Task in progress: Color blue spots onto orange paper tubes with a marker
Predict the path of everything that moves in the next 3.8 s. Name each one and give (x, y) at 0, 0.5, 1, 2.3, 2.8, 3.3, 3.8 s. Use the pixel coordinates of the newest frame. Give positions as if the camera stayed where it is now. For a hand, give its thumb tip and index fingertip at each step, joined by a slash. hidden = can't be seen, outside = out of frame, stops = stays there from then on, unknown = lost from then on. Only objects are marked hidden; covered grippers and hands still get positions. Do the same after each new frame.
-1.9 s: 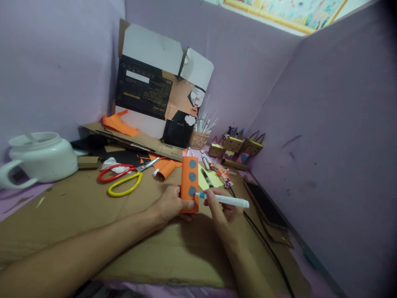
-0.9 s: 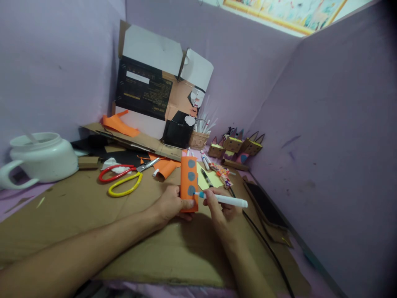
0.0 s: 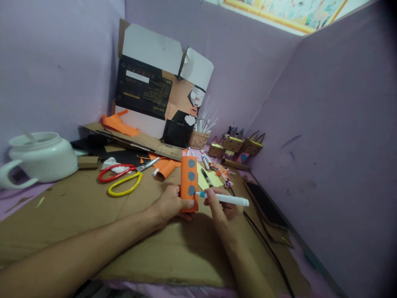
white marker with blue tip: (223, 199) (223, 199) (221, 200) (221, 199) (222, 198) (224, 197) (239, 196)
right hand: (209, 190)/(205, 194) (209, 190)/(205, 190) (206, 192)/(201, 193) (206, 192)/(202, 194) (208, 190)/(204, 190) (210, 188)/(206, 193) (226, 186)/(220, 183)

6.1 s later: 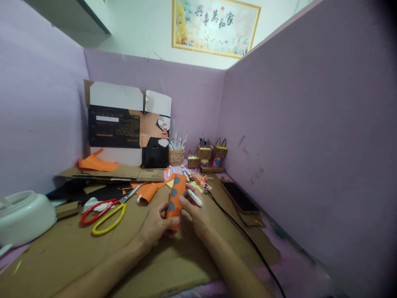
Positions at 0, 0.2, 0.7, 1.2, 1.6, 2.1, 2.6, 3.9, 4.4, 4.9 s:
long orange paper tube with blue spots: (176, 201) (179, 204) (179, 207) (180, 209) (176, 202) (173, 203) (171, 201) (170, 202) (159, 189) (142, 179)
white marker with blue tip: (193, 196) (194, 197) (194, 201) (207, 195) (207, 194) (203, 199) (203, 198) (201, 199) (212, 194) (205, 195)
right hand: (180, 196)/(185, 186) (176, 200)/(181, 190) (176, 201)/(183, 194) (191, 190)/(196, 187) (194, 188)/(199, 186) (187, 193)/(194, 191) (187, 193)/(195, 189) (185, 196)/(193, 190) (203, 184)/(203, 184) (193, 195)/(198, 185)

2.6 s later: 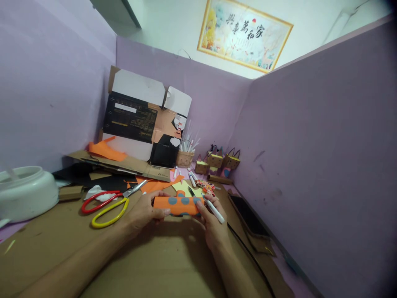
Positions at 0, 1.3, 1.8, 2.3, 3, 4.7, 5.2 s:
long orange paper tube with blue spots: (179, 206) (177, 207) (165, 189) (150, 175) (136, 184) hidden hidden
white marker with blue tip: (213, 209) (212, 210) (223, 207) (216, 207) (196, 197) (199, 196) (210, 186)
left hand: (172, 210)/(169, 199) (170, 205)/(166, 201) (154, 188)/(155, 188) (138, 179)/(138, 178) (131, 181)/(130, 177) unknown
right hand: (198, 201)/(205, 198) (196, 204)/(203, 198) (216, 195)/(214, 194) (203, 204)/(208, 194) (180, 198)/(189, 189) (190, 203)/(189, 195) (203, 191)/(199, 190)

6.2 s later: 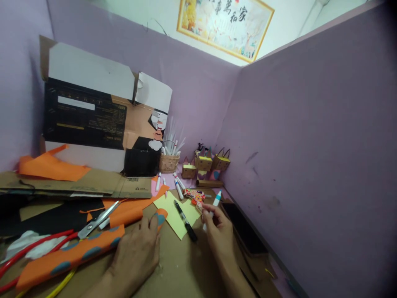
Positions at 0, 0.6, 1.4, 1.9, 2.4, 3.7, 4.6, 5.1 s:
white marker with blue tip: (213, 209) (222, 209) hidden hidden (219, 213) (198, 220) (210, 224) (174, 247)
cardboard cat head with pink ears: (189, 171) (189, 171) (190, 171) (189, 171) (183, 192) (172, 231) (139, 201) (141, 205)
left hand: (153, 231)/(154, 224) (153, 232)/(157, 221) (189, 174)/(184, 167) (189, 174)/(186, 166) (183, 188)/(177, 188) (164, 253)/(167, 220) (140, 216)/(136, 207) (141, 218)/(139, 212)
right hand: (206, 210)/(202, 207) (216, 215)/(212, 214) unknown

